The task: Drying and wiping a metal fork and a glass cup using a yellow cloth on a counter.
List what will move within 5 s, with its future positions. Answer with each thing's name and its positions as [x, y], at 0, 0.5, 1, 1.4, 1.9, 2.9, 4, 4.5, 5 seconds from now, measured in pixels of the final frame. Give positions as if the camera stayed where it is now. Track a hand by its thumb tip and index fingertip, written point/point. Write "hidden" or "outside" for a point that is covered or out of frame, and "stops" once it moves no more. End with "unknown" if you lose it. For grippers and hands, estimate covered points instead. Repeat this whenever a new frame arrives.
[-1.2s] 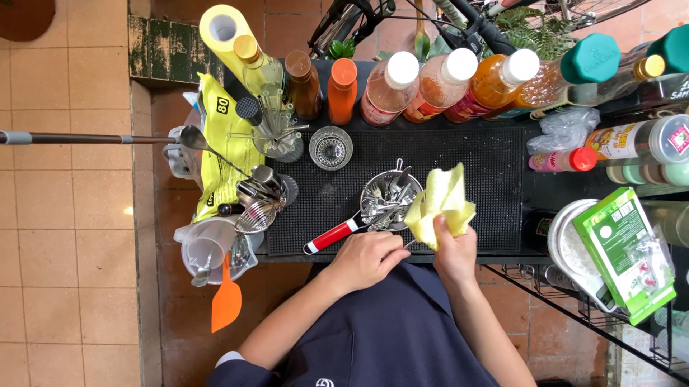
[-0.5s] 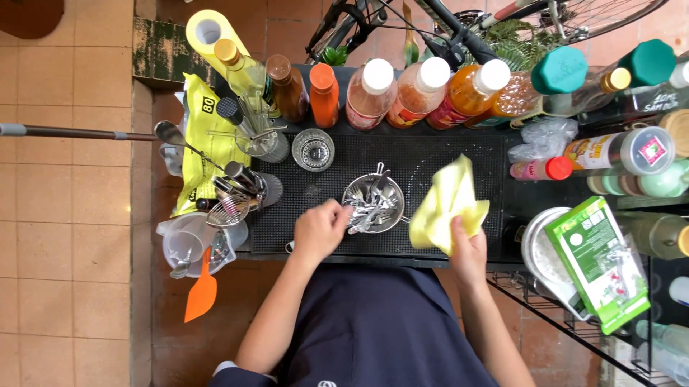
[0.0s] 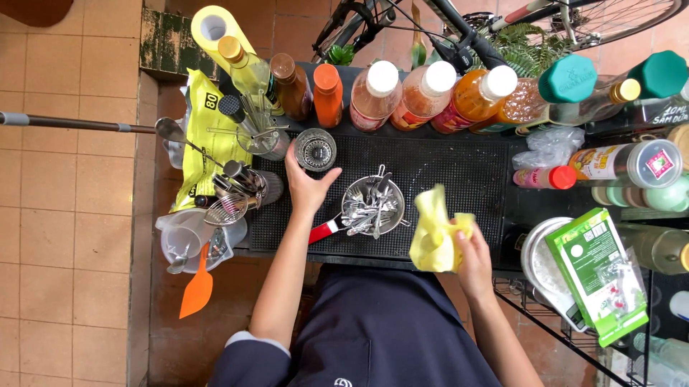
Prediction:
yellow cloth: [436, 232] [437, 226] [405, 244] [422, 249] [422, 258] [427, 260] [427, 262] [460, 255] [542, 207]
clear ribbed glass cup: [315, 151] [333, 179] [394, 229] [409, 245] [407, 255] [411, 253] [406, 262] [430, 262] [449, 271]
left hand: [337, 170]/[292, 142] [351, 185]/[314, 162] [398, 249]/[413, 224] [403, 272]/[391, 216] [400, 275]/[391, 219] [409, 274]/[393, 220] [409, 301]/[394, 231] [437, 312]/[415, 220] [416, 292]/[432, 232]
right hand: [462, 233]/[452, 221] [453, 244]/[445, 230] [401, 282]/[387, 258] [406, 279]/[402, 265] [407, 286]/[403, 259] [420, 285]/[418, 270] [427, 285]/[420, 276] [464, 277]/[447, 254] [589, 222]/[568, 200]

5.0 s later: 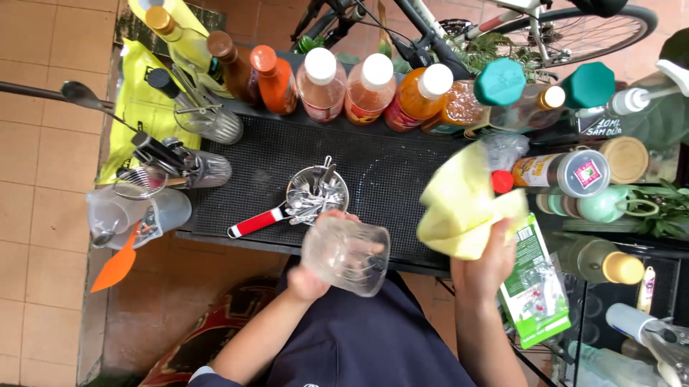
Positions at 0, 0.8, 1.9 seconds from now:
yellow cloth: [465, 204] [369, 194] [341, 247]
clear ribbed glass cup: [347, 255] [337, 239] [291, 231]
left hand: [312, 272]/[346, 217] [352, 279]/[333, 201] [280, 271]/[266, 191]
right hand: [503, 222]/[490, 200] [372, 260]/[365, 201] [339, 209]/[307, 206]

